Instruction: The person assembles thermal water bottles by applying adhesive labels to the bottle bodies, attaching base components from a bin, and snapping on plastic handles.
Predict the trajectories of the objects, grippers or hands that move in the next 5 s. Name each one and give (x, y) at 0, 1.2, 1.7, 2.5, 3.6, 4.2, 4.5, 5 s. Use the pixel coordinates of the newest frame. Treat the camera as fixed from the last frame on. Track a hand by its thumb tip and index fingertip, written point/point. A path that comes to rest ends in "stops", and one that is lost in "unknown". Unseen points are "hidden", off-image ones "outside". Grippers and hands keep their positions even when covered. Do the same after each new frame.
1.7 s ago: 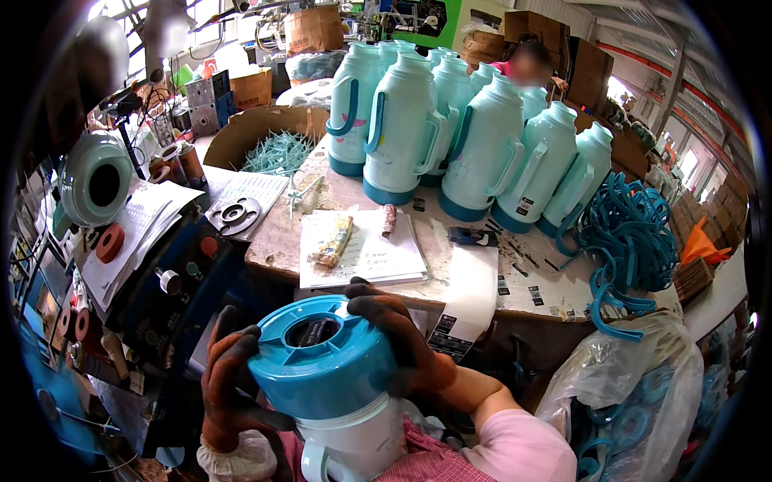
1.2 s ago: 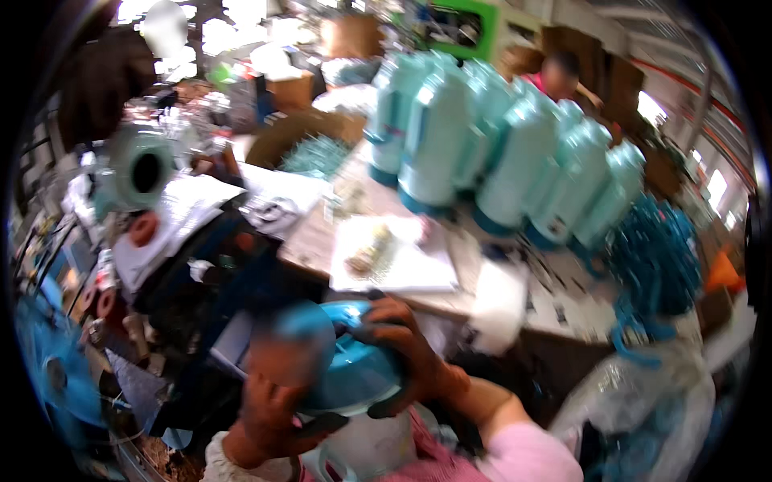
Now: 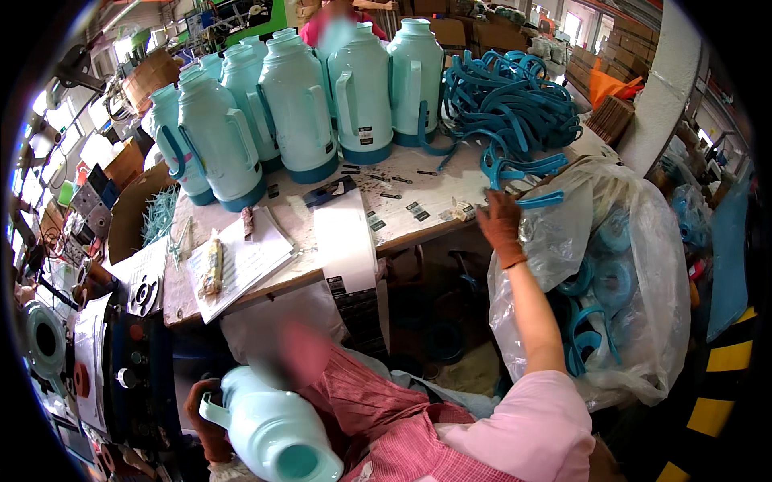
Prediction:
mint thermos body: (275, 428) (293, 430) (292, 452) (292, 452) (312, 436) (250, 468) (311, 219) (388, 96)
teal thermos base: hidden hidden hidden hidden hidden (327, 391) (374, 352) (389, 169)
teal carry handle: (537, 200) (226, 262) (208, 348) (207, 327) (228, 401) hidden (257, 336) (357, 95)
left hand: (223, 397)/(219, 390) (231, 454)/(222, 437) outside/(284, 480) outside (259, 451)/(266, 443) (236, 461)/(225, 450) outside/(286, 479) (296, 463)/(292, 456)
right hand: (479, 210)/(485, 193) (291, 293)/(267, 280) (264, 359)/(250, 352) (264, 334)/(243, 328) (274, 378)/(265, 370) (229, 392)/(194, 367) (365, 208)/(361, 195) (397, 117)/(415, 107)

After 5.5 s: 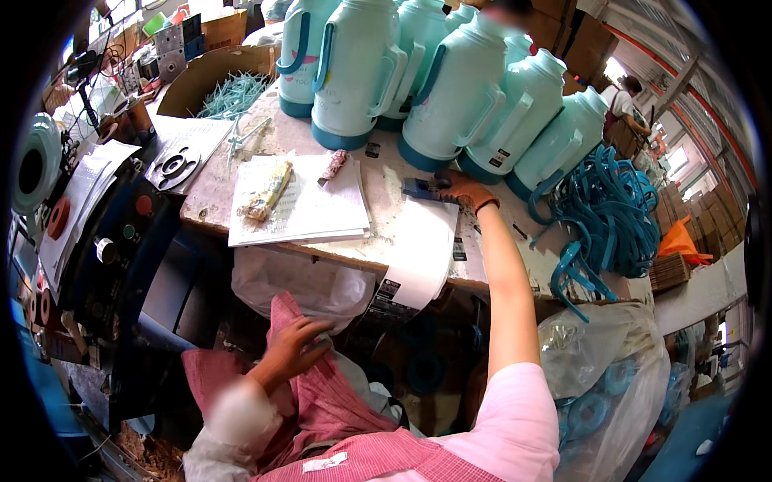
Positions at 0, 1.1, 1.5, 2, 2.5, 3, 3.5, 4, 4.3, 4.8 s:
strip of black labels: (416, 259) (408, 244) (411, 226) (422, 231) (410, 279) (423, 238) (426, 246) (404, 270) (394, 281) (403, 276)
dark blue flat tool: (426, 188) (409, 169) (440, 159) (414, 194) stops
mint thermos body: hidden hidden hidden hidden outside outside outside (247, 414) (240, 375) (248, 414)
black sticker label: hidden hidden hidden hidden hidden hidden hidden hidden (407, 271) (310, 416)
left hand: (325, 350)/(325, 327) (409, 284)/(399, 245) (417, 270)/(415, 241) (430, 280)/(429, 248) (264, 443)/(241, 425) outside outside (251, 420)/(250, 402) (199, 297)/(204, 285) (184, 286)/(193, 284)
right hand: (435, 191)/(435, 173) (418, 179)/(420, 159) (450, 168)/(455, 153) (429, 193)/(429, 179) (416, 225)/(415, 209) (432, 193)/(428, 184) (440, 209)/(439, 196) (410, 235)/(411, 225) (414, 279)/(412, 268) (319, 396)/(307, 387)

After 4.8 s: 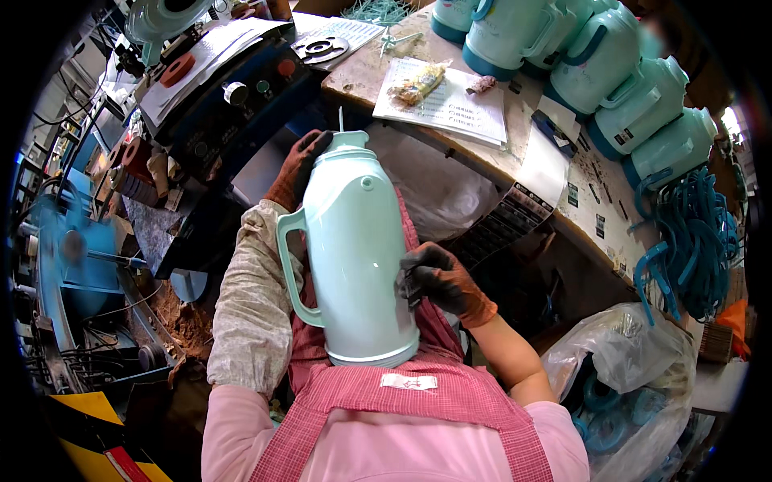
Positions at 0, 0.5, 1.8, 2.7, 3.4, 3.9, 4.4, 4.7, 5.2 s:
mint thermos body: (356, 253) (351, 269) (316, 253) (377, 261) (381, 250) (400, 260) (379, 262) (380, 260) (393, 270)
black sticker label: (408, 287) (400, 320) hidden hidden hidden hidden hidden hidden hidden
white gasket ring: hidden hidden hidden hidden (478, 167) (472, 235) (446, 241) (422, 268) hidden
left hand: (324, 133)/(332, 137) (323, 148)/(314, 153) (291, 285)/(258, 243) (387, 290)/(396, 259) (438, 289)/(430, 203) (422, 291)/(398, 208) (439, 296)/(419, 210) (440, 306)/(422, 223) (388, 299)/(400, 259)
right hand: (428, 268)/(419, 256) (404, 315)/(400, 282) (423, 182)/(429, 180) (445, 180)/(445, 174) (477, 188)/(478, 182) (472, 230)/(465, 229) (444, 273)/(440, 236) (432, 288)/(419, 269) (468, 218)/(442, 205)

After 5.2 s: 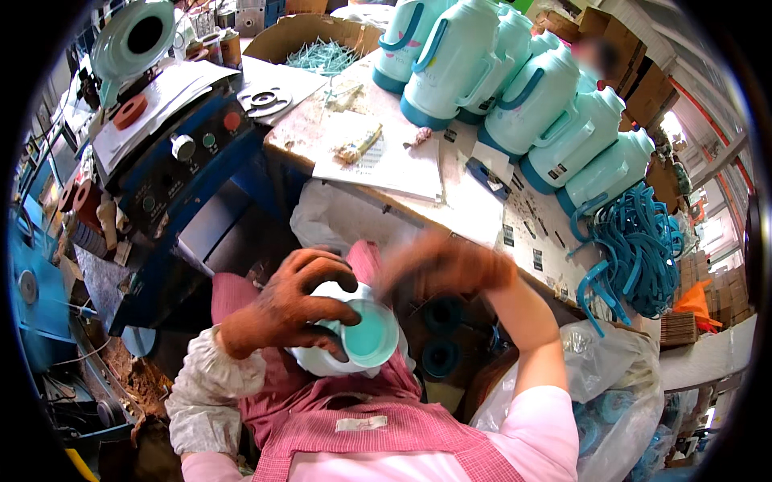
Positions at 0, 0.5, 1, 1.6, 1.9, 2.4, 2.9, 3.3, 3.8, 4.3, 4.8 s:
mint thermos body: (344, 328) (306, 314) (324, 320) (324, 320) (324, 320) (307, 309) (307, 309) (324, 307) (340, 67) (142, 43) (149, 15)
mint thermos body: (133, 40) (133, 40) (133, 40) (133, 40) (133, 40) (133, 40) (133, 40) (133, 40) (142, 31) (296, 278) (321, 296)
small roll of stickers: (419, 137) (421, 140) (417, 186) (411, 188) hidden hidden hidden hidden hidden hidden hidden
clear logo sticker: hidden hidden hidden hidden (393, 174) (294, 298) (306, 286) hidden hidden hidden hidden
left hand: (344, 361)/(351, 323) (294, 188)/(284, 189) (400, 225)/(404, 196) (402, 230)/(406, 202) (366, 244)/(382, 202) (284, 362)/(272, 273) (286, 355)/(307, 292) (336, 343)/(364, 300) (160, 76)/(161, 69) (384, 381)/(399, 370) (255, 172)/(252, 139)
right hand: (412, 279)/(387, 269) (424, 159)/(433, 134) (431, 192)/(424, 173) (417, 181)/(414, 162) (402, 191)/(391, 164) (334, 323)/(315, 294) (374, 284)/(351, 261) (292, 203)/(296, 205) (456, 87)/(458, 30) (244, 81)/(226, 27) (170, 41)/(153, 14)

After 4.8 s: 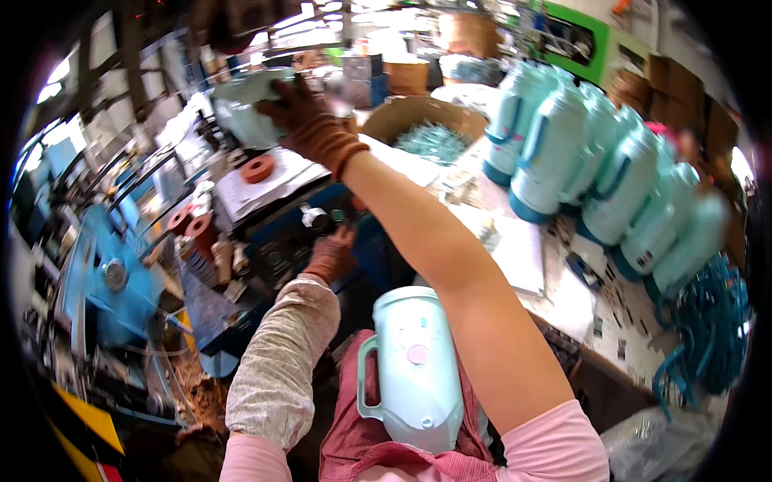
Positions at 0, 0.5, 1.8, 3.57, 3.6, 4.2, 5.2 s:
mint thermos body: (256, 106) hidden (257, 129) stops
mint thermos body: (416, 368) (416, 368) (411, 370) (401, 407) (400, 408) (405, 395) (392, 415)
teal thermos base: hidden hidden (415, 275) (383, 330) (380, 330) (408, 285) hidden
black sticker label: hidden hidden (370, 359) hidden hidden (393, 353) hidden
left hand: (357, 258)/(354, 229) (331, 262)/(330, 243) (372, 345)/(353, 289) (381, 376)/(358, 312) (379, 375)/(356, 312) (449, 401)/(461, 397) (403, 386)/(409, 381)
right hand: (278, 134)/(259, 105) (663, 428)/(670, 422) (459, 284)/(455, 249) (405, 340)/(410, 296) (403, 335)/(407, 295) (340, 294)/(361, 289) outside

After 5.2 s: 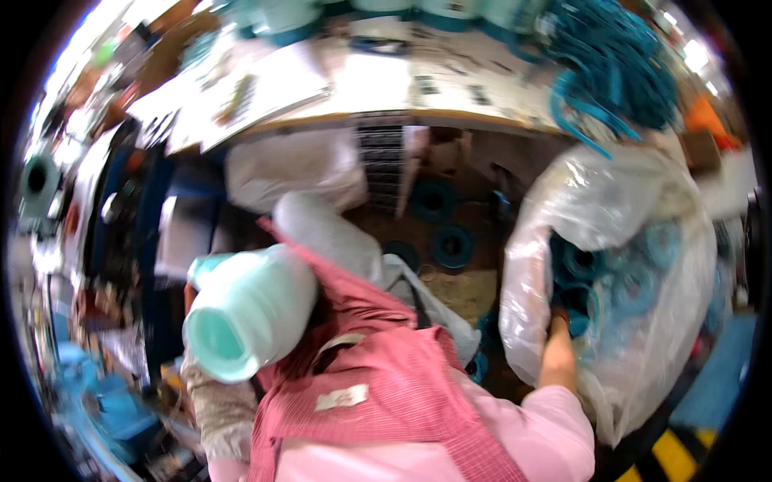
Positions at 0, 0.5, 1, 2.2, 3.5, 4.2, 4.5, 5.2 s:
mint thermos body: (251, 311) (257, 311) (253, 288) (234, 260) (253, 311) (287, 301) (290, 299) (212, 315)
teal carry handle: hidden hidden (631, 256) (254, 439) (169, 187) (177, 280) (181, 267) (62, 327)
left hand: (231, 278)/(239, 269) (199, 356)/(190, 335) (227, 330)/(213, 310) (184, 264)/(167, 223) (252, 375)/(220, 353) (192, 345)/(204, 319) (195, 327)/(207, 306) (143, 315)/(129, 302)
right hand: (547, 304)/(549, 302) (565, 316)/(571, 309) (650, 286)/(672, 279) (291, 414)/(284, 409) (225, 203)/(220, 189) (219, 254)/(222, 257) (226, 252)/(226, 240) (202, 256)/(169, 198)

